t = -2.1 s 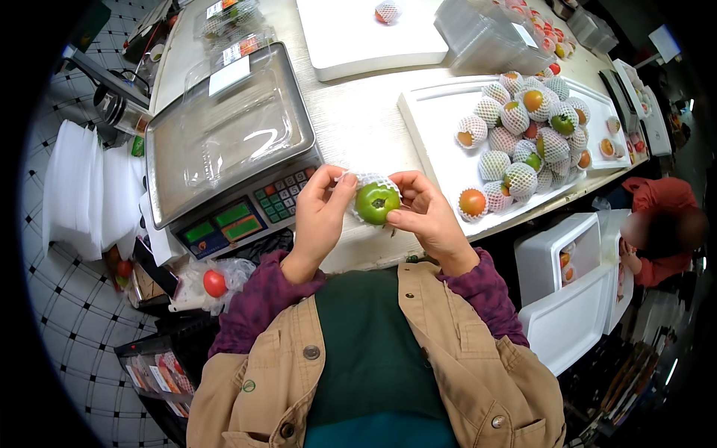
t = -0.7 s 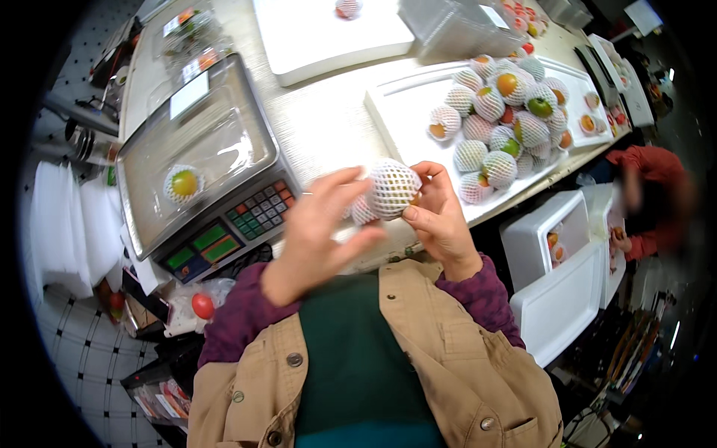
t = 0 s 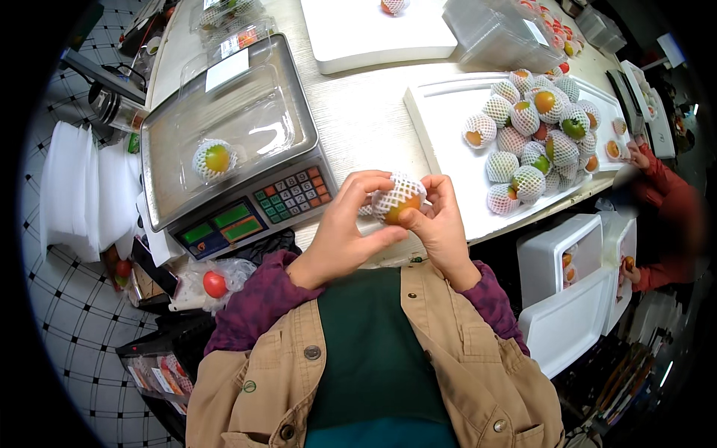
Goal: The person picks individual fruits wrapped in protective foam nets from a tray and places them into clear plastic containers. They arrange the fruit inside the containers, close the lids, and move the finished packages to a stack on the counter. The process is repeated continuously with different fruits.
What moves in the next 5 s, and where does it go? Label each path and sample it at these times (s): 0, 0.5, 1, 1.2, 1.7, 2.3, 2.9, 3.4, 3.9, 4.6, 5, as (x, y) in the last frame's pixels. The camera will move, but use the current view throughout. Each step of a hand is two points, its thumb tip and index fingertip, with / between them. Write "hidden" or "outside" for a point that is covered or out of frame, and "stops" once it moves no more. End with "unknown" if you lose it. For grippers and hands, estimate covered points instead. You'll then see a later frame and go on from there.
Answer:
orange tomato in white foam net: (399, 199) (263, 130) (211, 126) (200, 129) stops
large green tomato in white foam net: (528, 183) (528, 183) (526, 183) (508, 171) (401, 190) (342, 166) (240, 145) stops
orange-red tomato in white foam net: (502, 198) (502, 198) (502, 198) (502, 198) (502, 198) (502, 198) (499, 199) (411, 207) (409, 206) (281, 117) (225, 111)
left hand: (397, 220)/(391, 188) (271, 157)/(256, 108) (209, 125)/(209, 106) (350, 185)/(362, 152) (369, 159)/(368, 160) (342, 184)/(331, 145) (265, 145)/(271, 119) (403, 215)/(404, 190) (386, 199)/(386, 189) (295, 139)/(276, 99) (234, 114)/(223, 88)
right hand: (401, 208)/(416, 184) (386, 217)/(384, 184) (514, 189)/(537, 173) (506, 174)/(514, 154) (423, 190)/(412, 169) (404, 203)/(404, 198) (495, 204)/(520, 190) (432, 205)/(413, 192) (430, 207)/(416, 189) (420, 220)/(419, 194) (414, 216)/(416, 202)

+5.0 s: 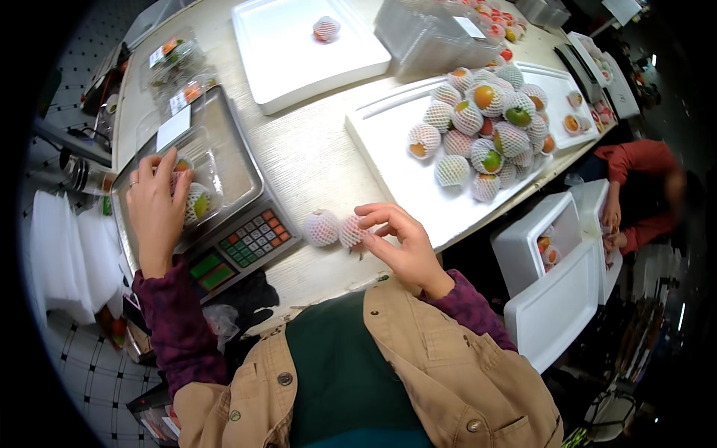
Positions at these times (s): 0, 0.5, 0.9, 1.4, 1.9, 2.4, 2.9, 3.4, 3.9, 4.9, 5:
green-orange tomato in white foam net: (485, 187) (485, 187) (486, 184) (473, 196) stops
dark green tomato in white foam net: (518, 111) (518, 111) (518, 111) (518, 111) (510, 116) (419, 190) stops
large yellow-green tomato in white foam net: (487, 97) (487, 97) (487, 97) (487, 97) (487, 97) (487, 97) (412, 114) (388, 136) stops
brownish-orange tomato in white foam net: hidden hidden hidden hidden hidden hidden (531, 124) (533, 127) (516, 96) (407, 160) (407, 160)
left hand: (185, 173)/(172, 150) (175, 181)/(162, 156) (270, 225)/(268, 196) (344, 265)/(348, 243) (344, 265)/(346, 244) (338, 265)/(340, 245) (342, 269)/(343, 249) (331, 271)/(333, 253) (329, 271)/(328, 253) (332, 266)/(333, 247) (333, 266)/(333, 246)
right hand: (365, 240)/(364, 226) (513, 163)/(517, 158) (475, 191)/(495, 177) (483, 184)/(501, 177) (501, 128)/(518, 105) (449, 148)/(444, 115) (409, 130)/(417, 101) (530, 132)/(550, 123) (512, 93)/(521, 75) (438, 100)/(446, 88) (439, 102)/(447, 89)

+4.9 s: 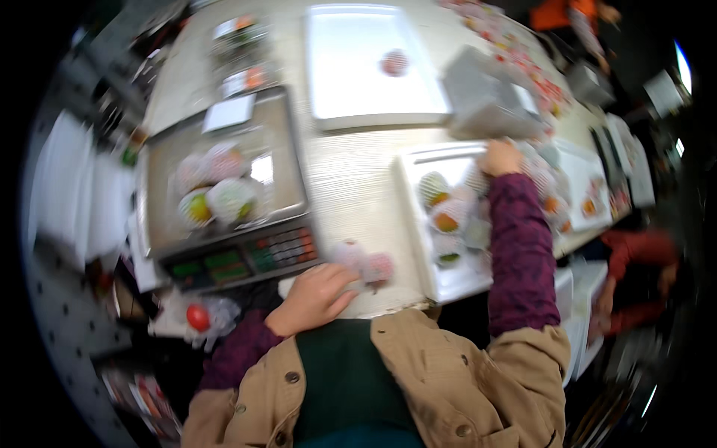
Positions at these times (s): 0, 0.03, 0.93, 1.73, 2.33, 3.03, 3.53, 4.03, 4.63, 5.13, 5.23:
green-orange tomato in white foam net: (491, 262) (491, 262) (491, 262) (491, 262) (448, 265) (398, 267) (399, 258) (284, 158) (249, 173) (249, 173) hidden
green tomato in white foam net: hidden hidden (361, 247) (456, 270) stops
left hand: (353, 294)/(359, 277) (354, 294)/(360, 276) (350, 258)/(351, 230) (386, 283)/(392, 267) (403, 273)/(410, 257) (386, 274)/(389, 244) (384, 279)/(388, 260) (256, 214)/(241, 186) (153, 121)/(163, 123) (153, 143)/(170, 129) (167, 179)/(169, 163)
right hand: (482, 162)/(491, 152) (482, 164)/(492, 153) (370, 258)/(375, 234) (447, 281)/(477, 259) (434, 283)/(466, 253) (428, 263)/(431, 259) (395, 269)/(408, 248) (288, 188)/(303, 144) (299, 164)/(299, 143) (300, 162)/(299, 162) (286, 170)/(291, 179)

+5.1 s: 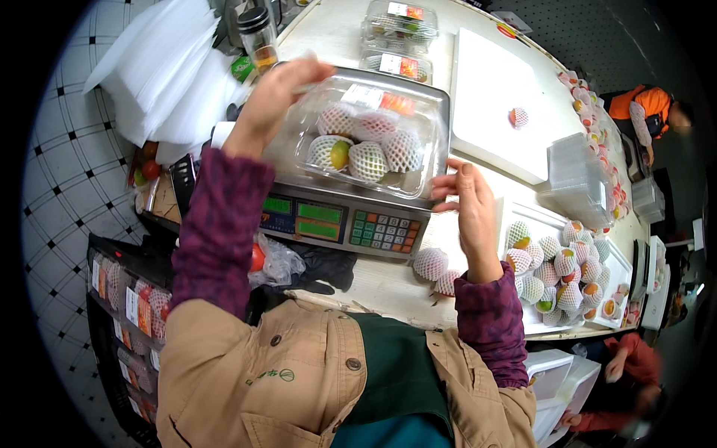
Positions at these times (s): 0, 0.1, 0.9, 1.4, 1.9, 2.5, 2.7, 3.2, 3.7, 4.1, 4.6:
clear plastic clamshell container with label: (365, 132) (366, 139) (402, 57) (406, 52) stops
clear plastic clamshell container with label: hidden hidden hidden hidden (606, 196) (340, 140) (346, 146) (352, 131) stops
olive-green tomato in white foam net: (430, 263) (430, 263) (430, 263) (430, 263) (430, 263) (430, 263) (430, 263) (439, 264) (451, 264) (374, 95) (377, 98)
red tomato in white foam net: (448, 283) (448, 283) (448, 283) (448, 283) (448, 283) (448, 283) (448, 283) (444, 282) (470, 277) (452, 135) (417, 118)
left hand: (314, 69)/(327, 68) (311, 110)/(310, 98) (372, 43)/(357, 54) (419, 107)/(424, 91) (407, 210)/(415, 192) (404, 256)/(416, 238) (376, 232)/(397, 201) (427, 275)/(451, 262) (450, 251)/(458, 237) (381, 119)/(383, 74) (376, 145)/(413, 111)
right hand: (455, 166)/(443, 164) (437, 166)/(424, 175) (471, 210)/(464, 192) (581, 172)/(584, 177) (589, 170)/(594, 178) (422, 169)/(418, 159) (449, 167)/(442, 147) (438, 292)/(456, 272) (487, 275)/(475, 262) (437, 156)/(466, 117) (487, 114)/(498, 100)

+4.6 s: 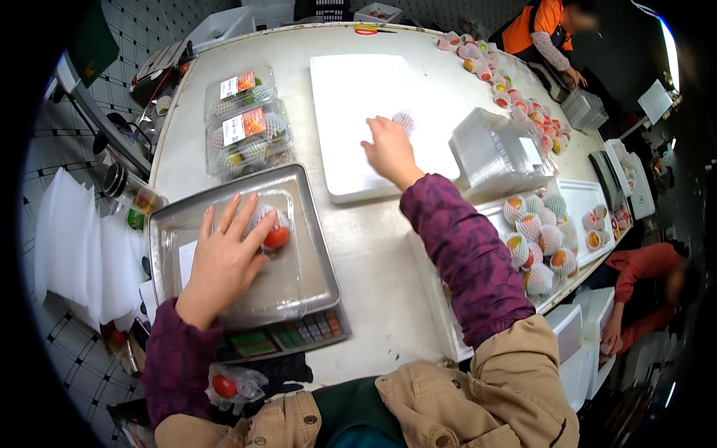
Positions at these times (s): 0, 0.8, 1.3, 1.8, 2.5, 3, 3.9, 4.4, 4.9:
large yellow-green tomato in white foam net: (449, 259) (449, 259) (449, 259) (449, 256) (262, 261) stops
orange-red tomato in white foam net: (403, 123) (323, 257) (338, 330) (249, 267) (235, 269) stops
brownish-orange tomato in white foam net: (457, 286) (457, 286) (457, 286) (457, 286) (457, 286) (453, 283) (378, 345) (370, 341) (383, 332)
orange tomato with loose white foam net: hidden hidden hidden (539, 279) (539, 279) (539, 279) (539, 279) (534, 272) (457, 273)
left hand: (255, 260)/(266, 214) (317, 289)/(298, 259) (341, 348)/(334, 329) (242, 275)/(243, 250) (242, 277)/(233, 251) (356, 353)/(359, 342) (380, 355)/(367, 324) (372, 342)/(365, 322) (387, 337)/(380, 313)
right hand: (361, 145)/(366, 123) (338, 269)/(329, 218) (338, 342)/(332, 290) (443, 262)/(451, 237) (265, 271)/(269, 236) (460, 285)/(451, 264) (391, 347)/(391, 324) (525, 275)/(543, 265) (442, 284)/(453, 259)

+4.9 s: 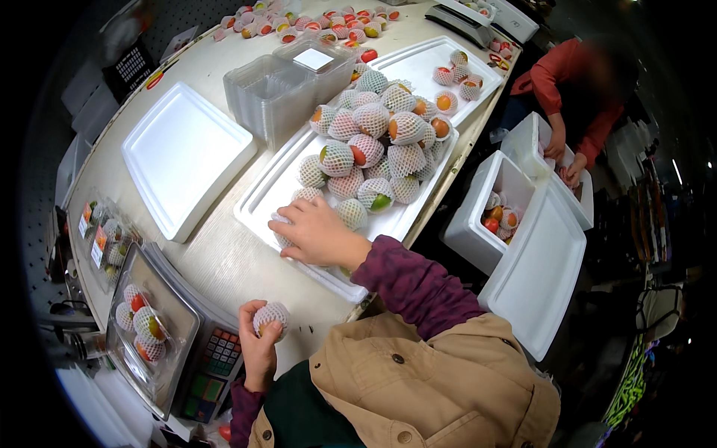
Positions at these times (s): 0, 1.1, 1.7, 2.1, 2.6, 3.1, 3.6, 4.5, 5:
clear plastic clamshell container with label: (140, 339) (140, 339) (140, 339) (140, 339) (140, 339) (137, 332) (135, 314) (151, 326) (148, 309)
large yellow-green tomato in white foam net: (150, 325) (150, 325) (150, 325) (139, 316) (140, 310) (140, 310) hidden hidden hidden
brownish-orange tomato in white foam net: (271, 320) (267, 209) stops
large tomato in white foam net: (406, 159) (407, 184) (158, 350) (154, 333) (150, 338) (150, 338) hidden hidden hidden
left hand: (275, 323)/(262, 304) (292, 229)/(278, 197) (180, 358)/(147, 343) (160, 350)/(144, 334) (141, 381)/(143, 377) (146, 365)/(117, 353) (177, 353)/(150, 335) (138, 355)/(131, 345) (134, 343)/(123, 319)
right hand: (288, 244)/(276, 218) (424, 186)/(400, 172) (188, 332)/(175, 312) (159, 317)/(142, 316) (158, 321)/(144, 307) (154, 309)/(162, 304) (147, 317)/(166, 315) (145, 304)/(156, 282) (159, 274)/(162, 259)

